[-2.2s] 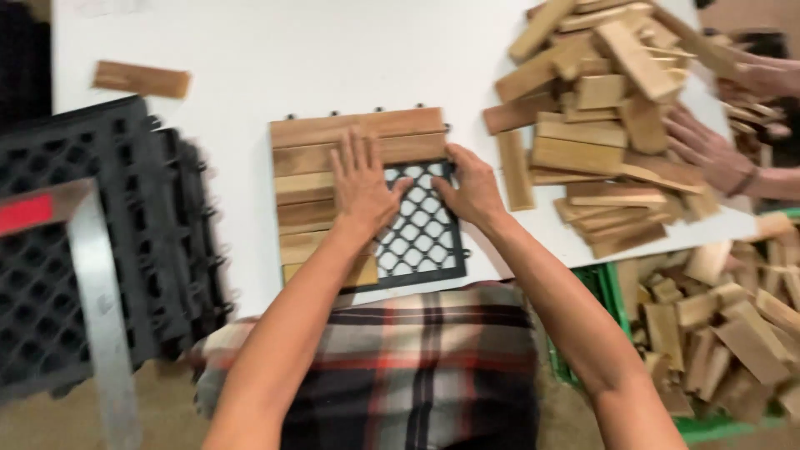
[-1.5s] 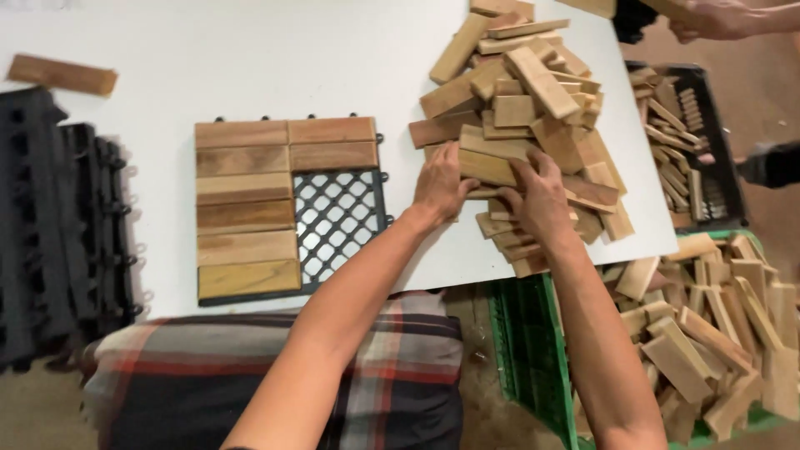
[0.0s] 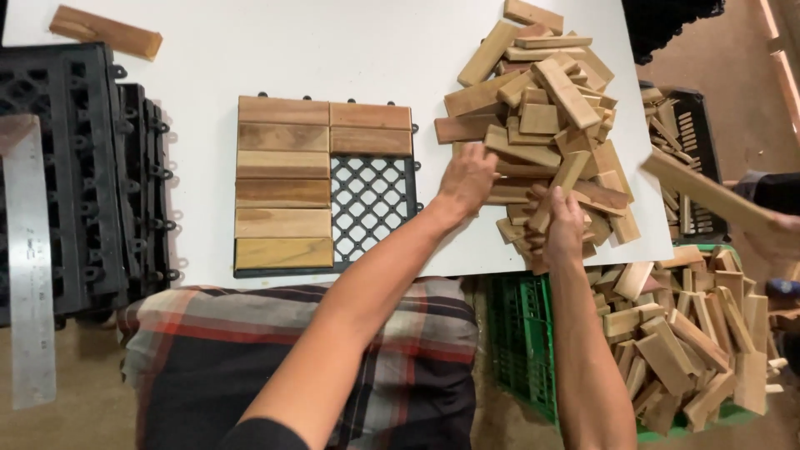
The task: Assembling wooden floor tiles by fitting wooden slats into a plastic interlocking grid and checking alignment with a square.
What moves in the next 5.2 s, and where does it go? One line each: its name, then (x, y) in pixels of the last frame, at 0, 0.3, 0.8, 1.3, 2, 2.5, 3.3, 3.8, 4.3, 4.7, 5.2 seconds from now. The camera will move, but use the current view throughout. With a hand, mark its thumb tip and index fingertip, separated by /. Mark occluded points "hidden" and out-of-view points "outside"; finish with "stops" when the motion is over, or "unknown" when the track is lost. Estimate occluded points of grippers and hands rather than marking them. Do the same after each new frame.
yellowish wooden slat: (559, 191) (493, 164) (355, 170) (359, 173) (363, 188) (366, 180) (370, 170) stops
dark brown slat with pale edge: (505, 191) (416, 130) (285, 163) (293, 167) (293, 183) (281, 197) (309, 171) (353, 165) (343, 226) (340, 231) (361, 197)
left hand: (496, 174)/(488, 169) (405, 163)/(410, 164) (314, 183)/(303, 158) (303, 169)/(308, 155) (308, 194)/(306, 172) (283, 192)/(271, 185) (322, 173)/(311, 156) (371, 187)/(363, 155) (327, 202)/(325, 206) (324, 219)/(324, 210) (335, 229)/(313, 172)
right hand: (559, 192)/(553, 184) (495, 174)/(493, 154) (368, 180)/(367, 158) (370, 188)/(372, 159) (352, 194)/(356, 177) (373, 203)/(372, 166) (320, 200)/(331, 162) (384, 187)/(392, 172) (363, 242)/(362, 216) (359, 264)/(358, 243) (378, 212)/(369, 193)

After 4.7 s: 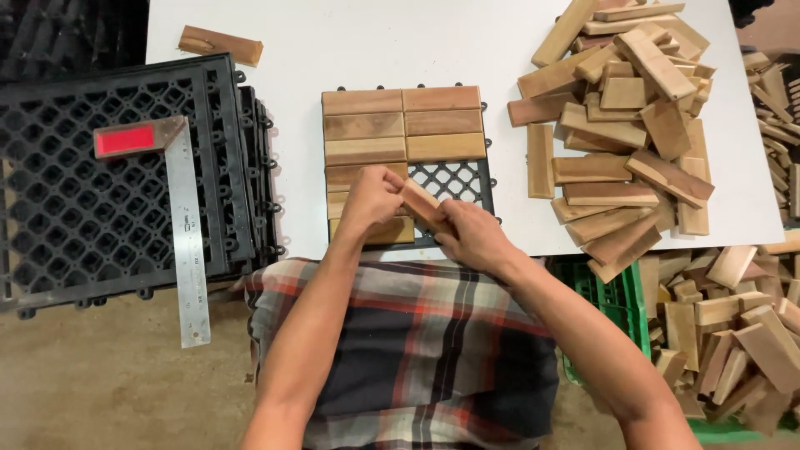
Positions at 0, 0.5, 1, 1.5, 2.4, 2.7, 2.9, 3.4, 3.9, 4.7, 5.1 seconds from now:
dark brown slat with pale edge: (425, 206) (443, 175) (444, 168) (448, 175) stops
two-tone streaked wooden slat: (610, 195) (610, 195) (610, 195) (610, 195) (611, 198) (620, 178) (611, 153) (526, 137) (463, 155) (440, 207) (444, 206)
tan wooden slat: (592, 169) (592, 169) (592, 169) (592, 169) (597, 166) (585, 132) (526, 116) (440, 133) (412, 160) (377, 190) (379, 188)
left hand: (407, 197)/(405, 189) (416, 207)/(395, 154) (418, 199)/(398, 152) (421, 258)/(397, 165) (584, 182)/(580, 159) (562, 120)/(575, 140) (494, 109)/(529, 132) (464, 138)/(458, 135) (439, 175)/(427, 150) (390, 180)/(384, 181) (387, 180)/(381, 177)
right hand: (440, 239)/(437, 220) (456, 190)/(447, 172) (451, 184)/(461, 157) (446, 214)/(485, 152) (636, 204)/(638, 183) (654, 187)/(650, 173) (637, 183)/(628, 171) (525, 175)/(523, 157) (455, 190)/(469, 159) (446, 228)/(444, 191) (451, 231)/(449, 194)

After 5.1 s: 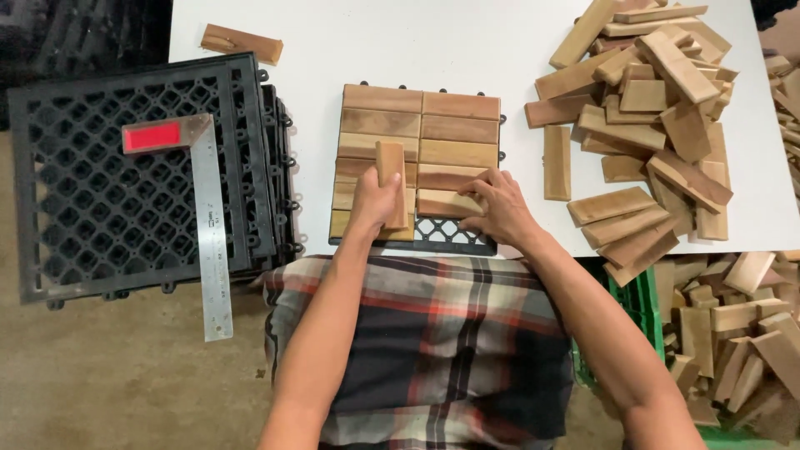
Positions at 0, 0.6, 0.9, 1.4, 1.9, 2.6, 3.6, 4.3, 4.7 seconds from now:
tan wooden slat: (391, 185) (397, 182) (415, 167) (509, 155) (475, 207) (470, 218) (454, 217) stops
steel try square with red handle: (208, 190) (208, 190) (208, 190) (208, 190) (208, 190) (208, 190) (208, 190) (222, 194) (215, 164)
left hand: (399, 177)/(393, 174) (407, 175)/(401, 176) (418, 156)/(421, 162) (508, 134)/(496, 78) (445, 207)/(443, 204) (442, 226)/(425, 204) (467, 218)/(440, 162) (334, 209)/(330, 200) (230, 177)/(197, 180)
right hand: (461, 229)/(460, 192) (457, 218)/(465, 186) (462, 201)/(468, 164) (518, 164)/(514, 147) (509, 211)/(514, 202) (508, 212)/(518, 203) (493, 204)/(500, 193) (196, 143)/(172, 111) (200, 129)/(187, 109)

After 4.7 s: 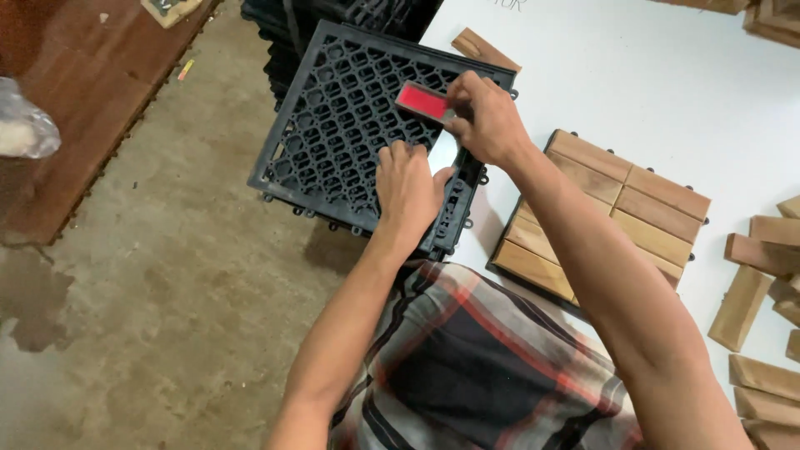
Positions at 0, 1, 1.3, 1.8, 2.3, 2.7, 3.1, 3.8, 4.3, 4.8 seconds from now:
steel try square with red handle: (441, 153) (573, 236) (658, 290) (656, 267) (644, 267) (646, 265) (647, 266) (652, 267) (642, 252) (575, 223)
left hand: (449, 169)/(422, 158) (589, 251)/(593, 236) (653, 306)/(663, 310) (648, 219)/(676, 219) (638, 216)/(663, 220) (646, 219)/(665, 221) (647, 222)/(664, 222) (608, 185)/(686, 196) (633, 166)/(691, 169) (574, 156)/(617, 150)
right hand: (452, 120)/(456, 100) (620, 283)/(658, 226) (675, 354)/(689, 327) (648, 311)/(655, 309) (625, 311)/(634, 303) (628, 313)/(635, 303) (630, 313)/(636, 306) (639, 312)/(649, 298) (624, 304)/(636, 288) (559, 269)/(571, 256)

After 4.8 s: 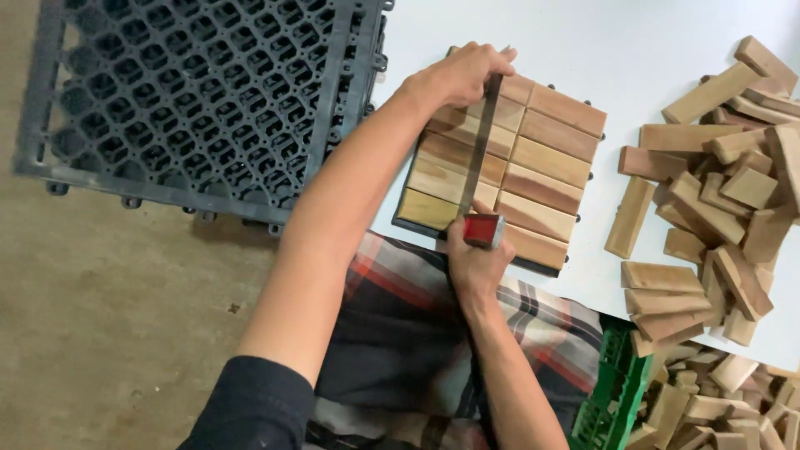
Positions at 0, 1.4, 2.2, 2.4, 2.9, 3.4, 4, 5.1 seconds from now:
steel try square with red handle: (476, 165) (262, 110) (229, 141) (229, 141) (229, 141) (229, 141) (229, 141) (209, 126)
plastic grid tile with fitted wooden slats: (506, 162) (506, 162) (508, 170) (504, 169) (513, 123) (501, 159) stops
left hand: (469, 84)/(514, 72) (135, 108)/(132, 103) (455, 247)/(441, 193) (455, 258)/(454, 170) (454, 207)/(464, 124) (432, 238)/(451, 160) (395, 206)/(373, 164) (221, 144)/(195, 109)
right hand: (464, 220)/(475, 204) (332, 86)/(351, 35) (523, 237)/(561, 194) (530, 286)/(569, 228) (535, 234)/(577, 181) (525, 269)/(565, 221) (514, 221)/(529, 199) (275, 138)/(268, 103)

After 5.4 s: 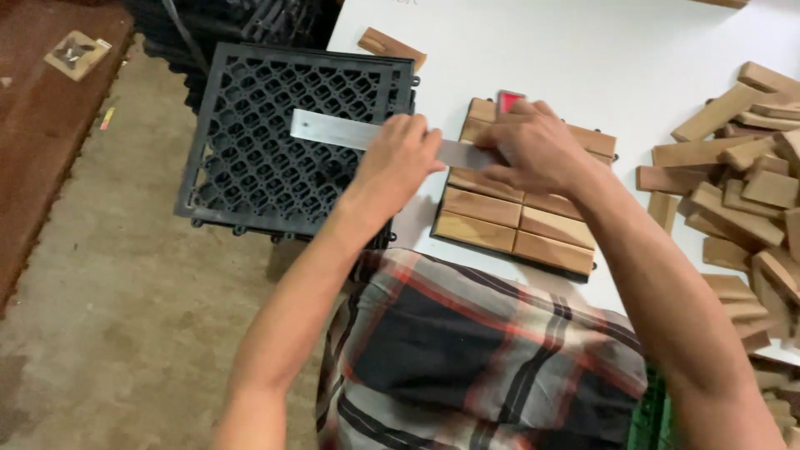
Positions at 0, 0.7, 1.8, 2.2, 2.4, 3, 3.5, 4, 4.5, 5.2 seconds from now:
steel try square with red handle: (431, 148) (494, 233) (511, 218) (584, 210) (631, 229) (622, 239) (631, 250) stops
empty black plastic grid: (294, 140) (294, 140) (294, 140) (294, 140) (294, 140) (294, 140) (304, 145) (296, 108) (526, 159) (517, 216)
left hand: (441, 172)/(433, 145) (465, 215)/(446, 185) (470, 219)/(478, 199) (560, 174)/(574, 171) (642, 179)/(648, 185) (606, 200)/(624, 194) (257, 127)/(225, 110) (187, 112)/(172, 112) (440, 164)/(430, 155) (455, 159)/(451, 173)
right hand: (482, 181)/(483, 151) (543, 264)/(540, 235) (530, 252)/(534, 220) (581, 255)/(604, 241) (611, 261)/(634, 267) (614, 264)/(632, 271) (378, 173)/(386, 167) (402, 157)/(406, 139) (608, 209)/(620, 187) (593, 172)/(601, 155)

